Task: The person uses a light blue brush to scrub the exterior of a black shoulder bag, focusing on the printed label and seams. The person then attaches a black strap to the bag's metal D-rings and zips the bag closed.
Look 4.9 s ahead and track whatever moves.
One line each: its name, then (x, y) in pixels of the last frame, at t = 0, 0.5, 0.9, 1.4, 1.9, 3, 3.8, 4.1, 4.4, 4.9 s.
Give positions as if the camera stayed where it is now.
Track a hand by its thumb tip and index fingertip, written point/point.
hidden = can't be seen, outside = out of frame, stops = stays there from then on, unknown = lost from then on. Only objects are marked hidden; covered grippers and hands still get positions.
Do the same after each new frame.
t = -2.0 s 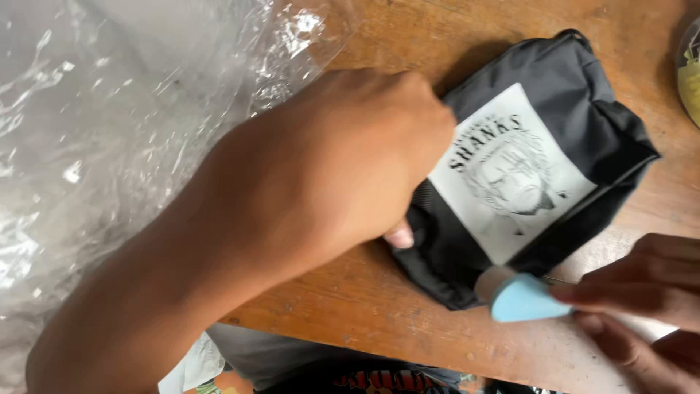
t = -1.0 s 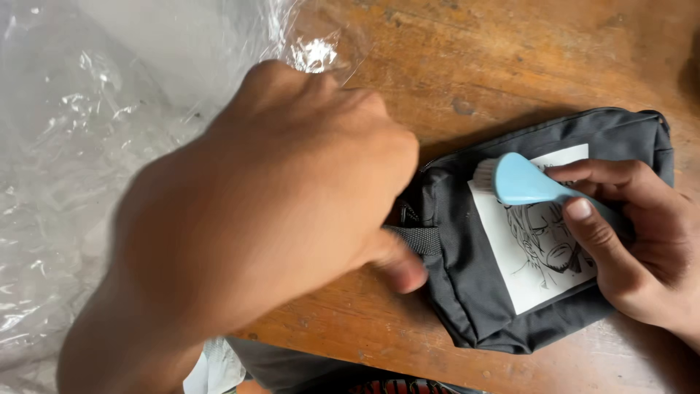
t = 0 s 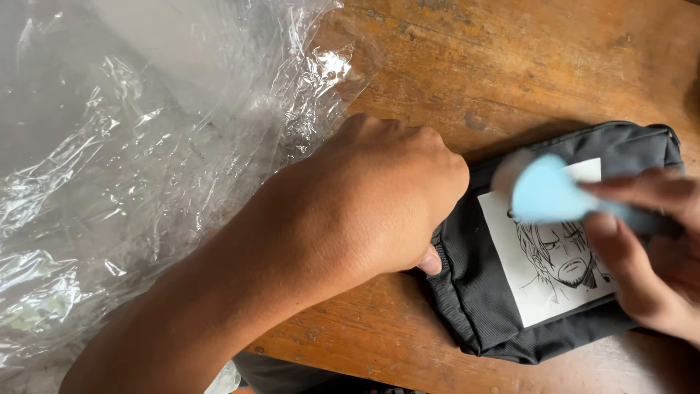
black zippered bag with Shanks print: (549, 239) (557, 239) (581, 230) (585, 229) (579, 221) (575, 197) (557, 220) (563, 260) (558, 258) (543, 254)
light blue brush: (560, 194) (533, 185) (539, 172) (572, 159) (579, 171) (656, 139) (589, 165) (530, 177) (493, 299) (484, 246)
left hand: (432, 275)/(409, 217) (442, 175)/(418, 181) (435, 158)/(415, 174) (441, 171)/(419, 193) (528, 142)/(500, 155) (512, 126)/(476, 134) (445, 233)/(441, 134) (449, 234)/(448, 166) (452, 214)/(420, 179) (454, 192)/(422, 184)
right hand: (596, 230)/(582, 183) (562, 213)/(557, 180) (572, 204)/(567, 193) (597, 202)/(604, 191) (602, 201)/(607, 202) (662, 198)/(653, 187) (627, 220)/(631, 186) (566, 202)/(576, 196) (545, 285)/(551, 285) (535, 263)/(533, 256)

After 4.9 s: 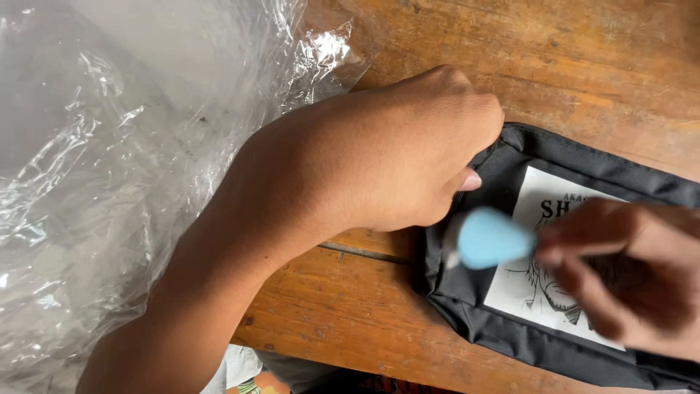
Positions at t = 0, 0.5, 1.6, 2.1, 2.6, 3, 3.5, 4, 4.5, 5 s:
black zippered bag with Shanks print: (567, 250) (573, 260) (567, 280) (561, 289) (612, 238) (617, 200) outside hidden hidden hidden
light blue brush: (501, 239) (540, 166) (547, 175) (620, 163) (574, 281) (512, 244) outside hidden hidden outside
left hand: (466, 183)/(431, 176) (444, 181)/(454, 161) (437, 180)/(440, 180) (433, 173)/(434, 174) unknown
right hand: (557, 257)/(556, 250) (578, 202)/(580, 192) (583, 219)/(575, 209) (637, 220)/(625, 185) (539, 329)/(579, 238) (550, 262)/(552, 225) outside unknown

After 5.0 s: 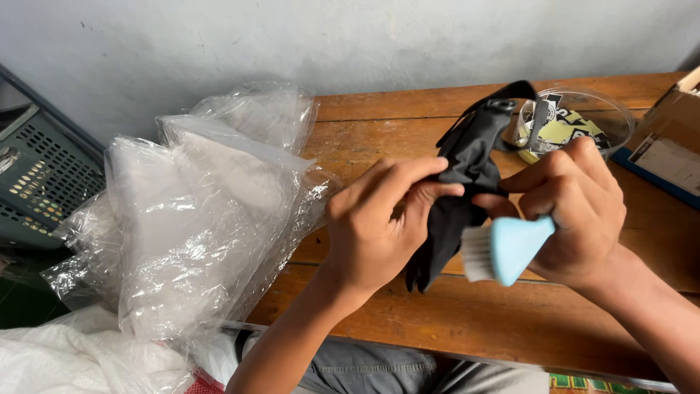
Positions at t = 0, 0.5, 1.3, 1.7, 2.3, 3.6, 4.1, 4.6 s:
black zippered bag with Shanks print: (459, 188) (457, 170) (464, 158) (424, 145) (459, 148) (459, 181) (470, 181) (415, 221)
light blue brush: (512, 245) (559, 147) (550, 129) (494, 154) (461, 191) (553, 172) (551, 200) (392, 230)
left hand: (444, 178)/(440, 166) (445, 202)/(433, 198) (451, 223)/(444, 222) (432, 199)/(428, 204) (414, 155)/(416, 134) (435, 152)/(432, 152) (448, 165)/(438, 161) (390, 247)/(387, 207)
right hand: (482, 187)/(534, 213) (472, 191)/(519, 154) (472, 169)/(525, 182) (451, 210)/(497, 202) (431, 238)/(464, 228) (488, 181)/(511, 175) (491, 168)/(529, 165) (416, 205)/(416, 196)

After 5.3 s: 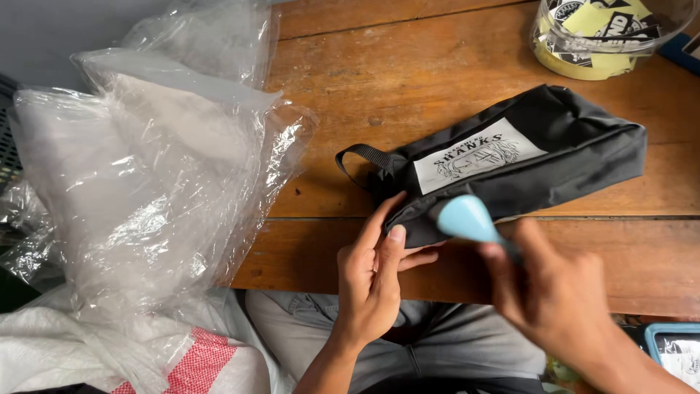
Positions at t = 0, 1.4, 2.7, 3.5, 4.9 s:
black zippered bag with Shanks print: (505, 162) (461, 148) (484, 152) (555, 97) (470, 174)
light blue brush: (472, 223) (552, 145) (691, 71) outside (604, 165)
left hand: (397, 232)/(404, 194) (386, 238)/(392, 203) (370, 236)/(376, 209) (523, 124)/(468, 81) (510, 119)/(494, 138)
right hand: (495, 250)/(520, 257) (552, 179)/(562, 179) (612, 137)/(643, 157) (598, 137)/(678, 139) (621, 180)/(636, 192)

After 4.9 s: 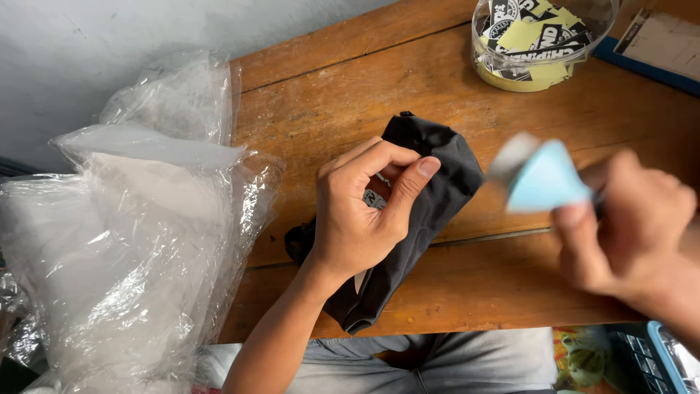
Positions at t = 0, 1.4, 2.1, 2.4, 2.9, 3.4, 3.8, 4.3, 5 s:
black zippered bag with Shanks print: (405, 217) (383, 232) (438, 198) (449, 186) (425, 167) (407, 184) (416, 138) (421, 133) (449, 140)
light blue brush: (545, 181) (503, 205) (600, 98) (682, 22) (515, 154) (435, 181) (510, 87) (511, 122) (579, 150)
left hand: (430, 161)/(422, 179) (397, 154)/(403, 173) (456, 269)/(458, 270) (444, 259)/(449, 259) (336, 138)/(369, 146) (362, 159)/(388, 161) (335, 154)/(330, 167) (414, 183)/(413, 185) (407, 180)/(406, 176)
right hand: (560, 196)/(581, 202) (512, 233)/(535, 234) (578, 178)/(572, 186) (575, 132)/(630, 131) (497, 216)/(518, 178) (435, 236)/(483, 215) (460, 161)/(505, 157) (451, 175)/(487, 164) (484, 146)/(561, 120)

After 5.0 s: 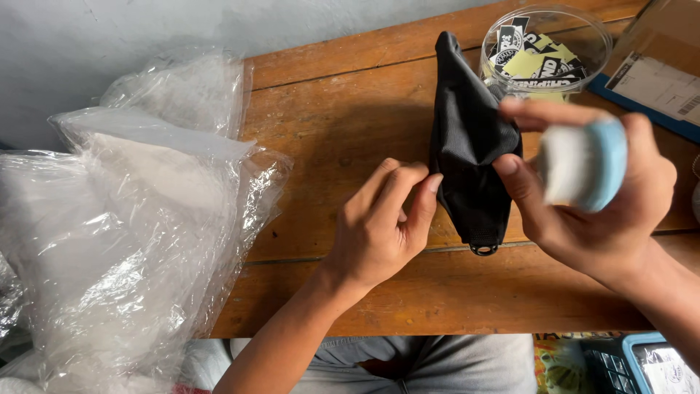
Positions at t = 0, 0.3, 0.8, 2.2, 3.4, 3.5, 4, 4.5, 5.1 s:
black zippered bag with Shanks print: (472, 148) (485, 137) (499, 116) (461, 109) (450, 112) (441, 112) (457, 114) (452, 120) (492, 123)
light blue brush: (591, 164) (647, 151) (692, 125) (516, 151) (630, 80) (545, 188) (528, 212) (534, 202) (587, 72)
left hand: (430, 181)/(428, 178) (447, 188)/(433, 193) (488, 223)/(453, 231) (457, 211)/(437, 211) (445, 213)/(427, 209) (442, 212)/(426, 204) (446, 218)/(427, 210) (445, 222)/(423, 223) (436, 222)/(419, 217)
right hand: (504, 156)/(576, 137) (519, 133)/(546, 139) (549, 118)/(586, 108) (524, 170)/(573, 166) (627, 125)/(647, 129) (573, 183)/(591, 177) (555, 207)/(574, 193) (558, 201)/(584, 192) (550, 124)/(582, 139)

